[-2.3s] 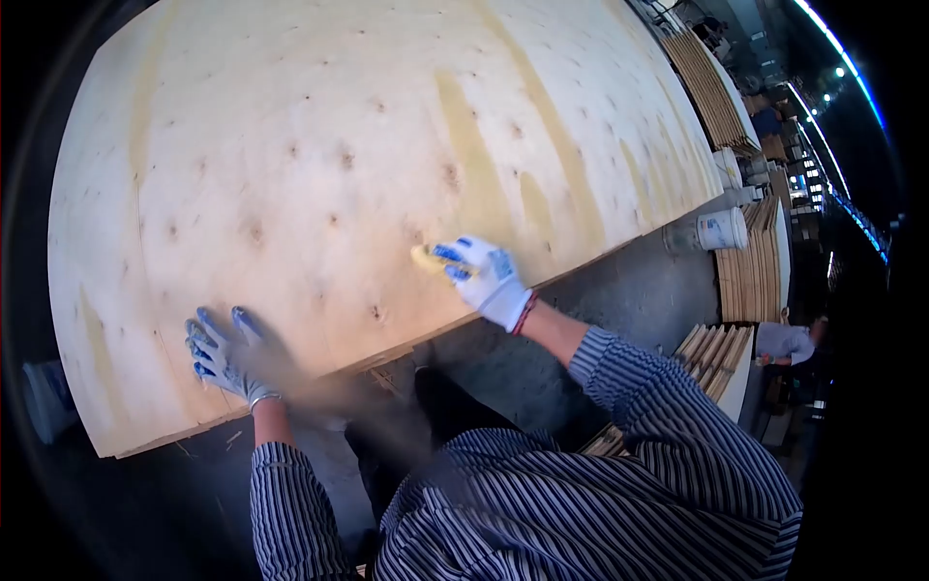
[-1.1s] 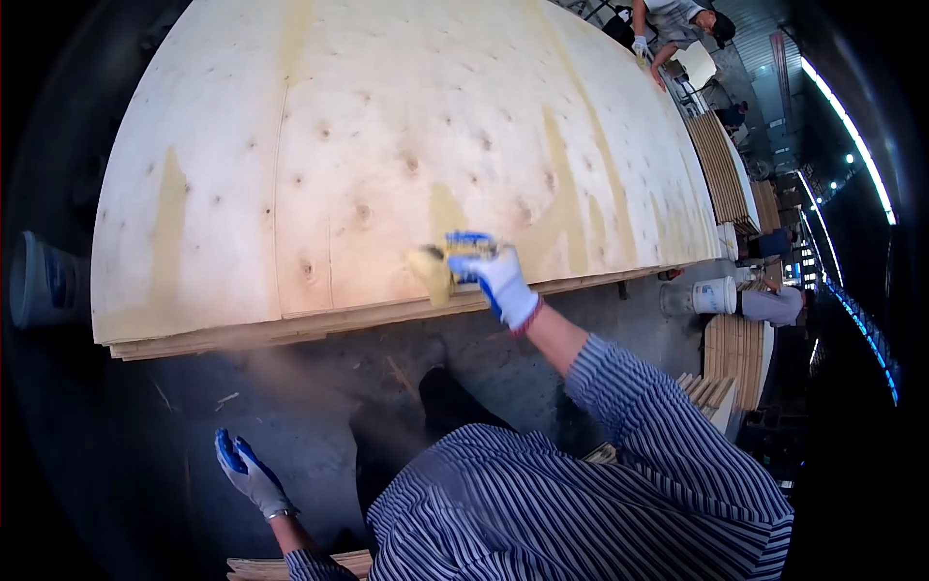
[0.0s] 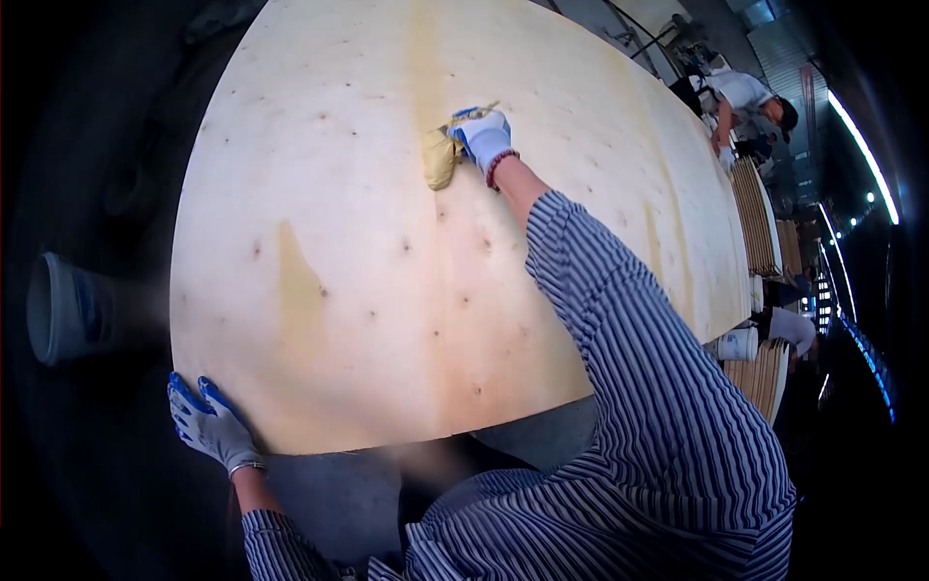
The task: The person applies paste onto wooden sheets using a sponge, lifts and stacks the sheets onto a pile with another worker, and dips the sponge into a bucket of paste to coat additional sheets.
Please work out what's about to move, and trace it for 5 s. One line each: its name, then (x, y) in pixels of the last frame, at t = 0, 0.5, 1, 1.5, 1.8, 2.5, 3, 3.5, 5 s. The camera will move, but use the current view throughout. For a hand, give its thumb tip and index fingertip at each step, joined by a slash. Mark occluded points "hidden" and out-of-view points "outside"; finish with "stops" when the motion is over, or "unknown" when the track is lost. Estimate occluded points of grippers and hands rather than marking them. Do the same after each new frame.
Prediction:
yellow paste-covered sponge applicator: (441, 154) (431, 375) (504, 374) (499, 387) (516, 411) (460, 403) (317, 528) outside outside
left hand: (199, 382)/(173, 375) (200, 382)/(173, 376) (201, 377)/(174, 373) (204, 376)/(175, 376) (204, 375)/(174, 375) (199, 383)/(174, 376) outside outside unknown
right hand: (447, 124)/(450, 124) (456, 377)/(442, 367) (529, 368)/(523, 352) (509, 388)/(501, 377) (523, 415)/(521, 398) (461, 403)/(459, 385) (321, 529)/(306, 507) outside outside

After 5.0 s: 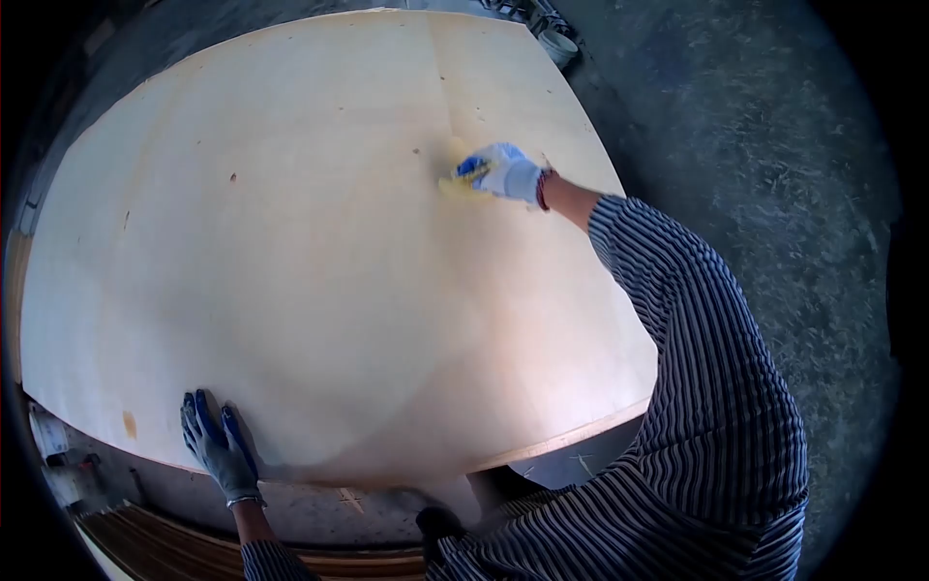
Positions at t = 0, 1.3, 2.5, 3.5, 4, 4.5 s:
yellow paste-covered sponge applicator: (459, 174) (387, 371) (208, 468) (125, 444) (116, 206) (106, 235)
right hand: (475, 185)/(462, 176) (409, 381)/(400, 367) (212, 473)/(204, 449) (124, 440)/(126, 426) (116, 208)/(120, 205) (106, 244)/(109, 236)

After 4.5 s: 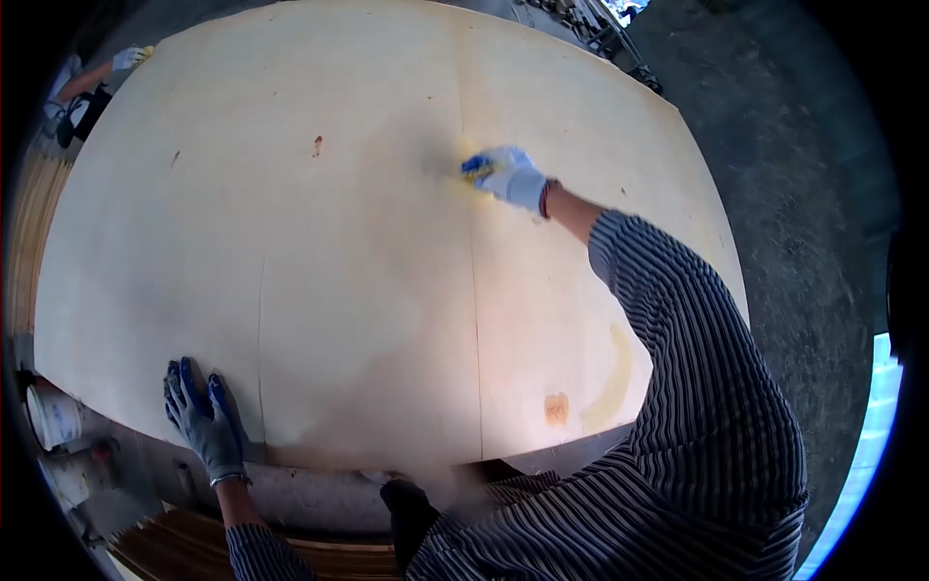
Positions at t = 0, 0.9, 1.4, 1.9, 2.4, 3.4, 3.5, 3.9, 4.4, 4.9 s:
yellow paste-covered sponge applicator: (469, 170) (409, 384) (274, 204) (263, 470) (169, 391) (119, 377) (106, 397) (75, 345) (140, 169) (71, 343)
left hand: (208, 383)/(180, 360) (130, 371)/(118, 355) (125, 378)/(106, 360) (121, 382)/(104, 365) (96, 403)/(97, 383) (72, 475)/(70, 463) (67, 472)/(65, 461) unknown
right hand: (475, 183)/(470, 174) (431, 386)/(421, 353) (271, 184)/(284, 179) (289, 490)/(265, 471) (178, 393)/(177, 374) (113, 371)/(118, 355) (104, 404)/(108, 388) (69, 339)/(75, 321) (137, 149)/(144, 145) (72, 355)/(71, 342)

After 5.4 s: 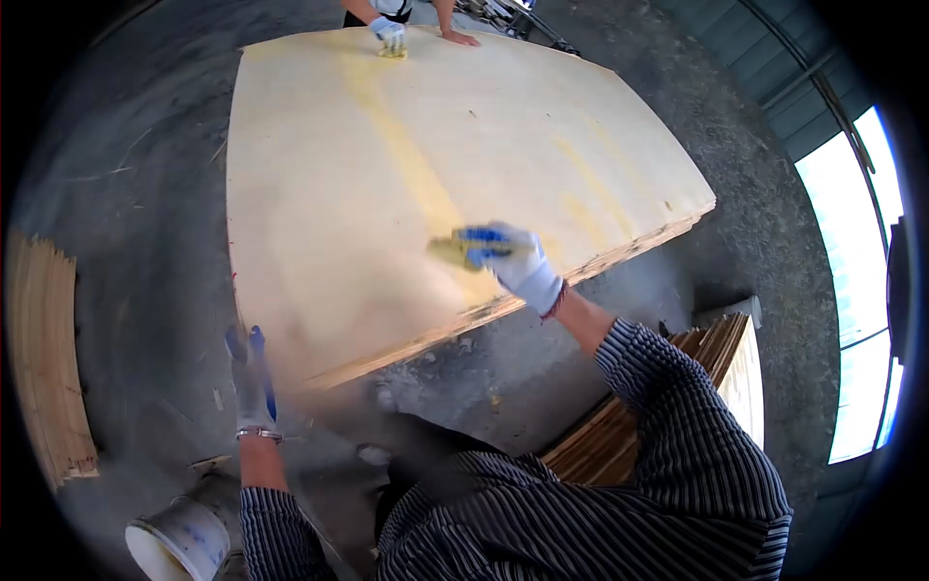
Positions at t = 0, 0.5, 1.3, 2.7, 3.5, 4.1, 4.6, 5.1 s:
yellow paste-covered sponge applicator: (456, 250) (390, 208) (254, 365) (272, 356) (135, 567) (294, 451) (308, 436) hidden
left hand: (251, 334)/(232, 327) (202, 484)/(192, 475) (186, 501)/(181, 487) (212, 516)/(205, 502) (197, 572)/(187, 558) (164, 436)/(163, 413) (247, 349)/(264, 341) (292, 330)/(304, 339)
right hand: (471, 256)/(462, 238) (398, 202)/(394, 197) (262, 366)/(254, 341) (279, 361)/(272, 348) (150, 577)/(135, 565) (287, 444)/(288, 433) (316, 429)/(312, 425) (339, 409)/(337, 413)

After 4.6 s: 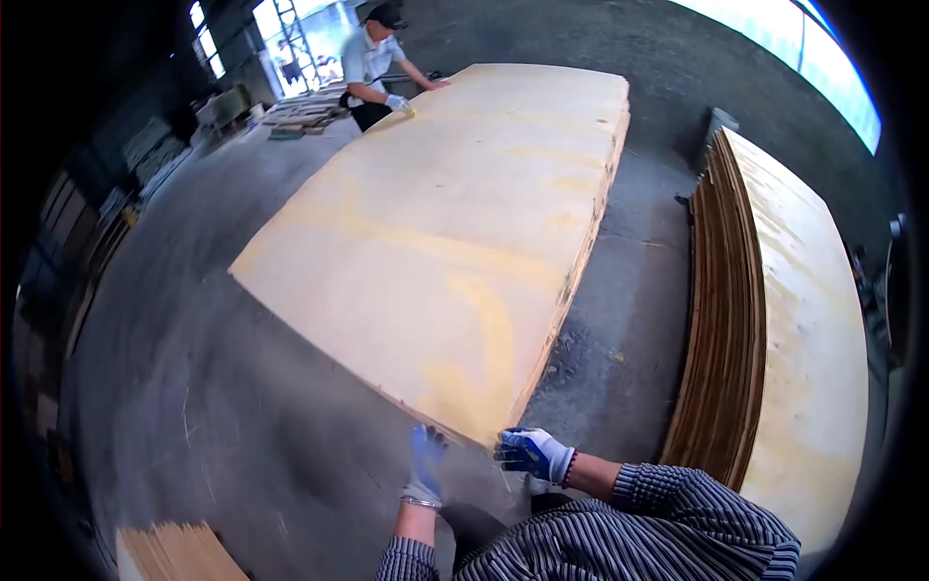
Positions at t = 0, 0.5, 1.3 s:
left hand: (418, 427)/(424, 417) (439, 391)/(451, 391) (443, 413)/(441, 388)
right hand: (504, 434)/(499, 435) (509, 408)/(510, 414) (504, 416)/(500, 418)

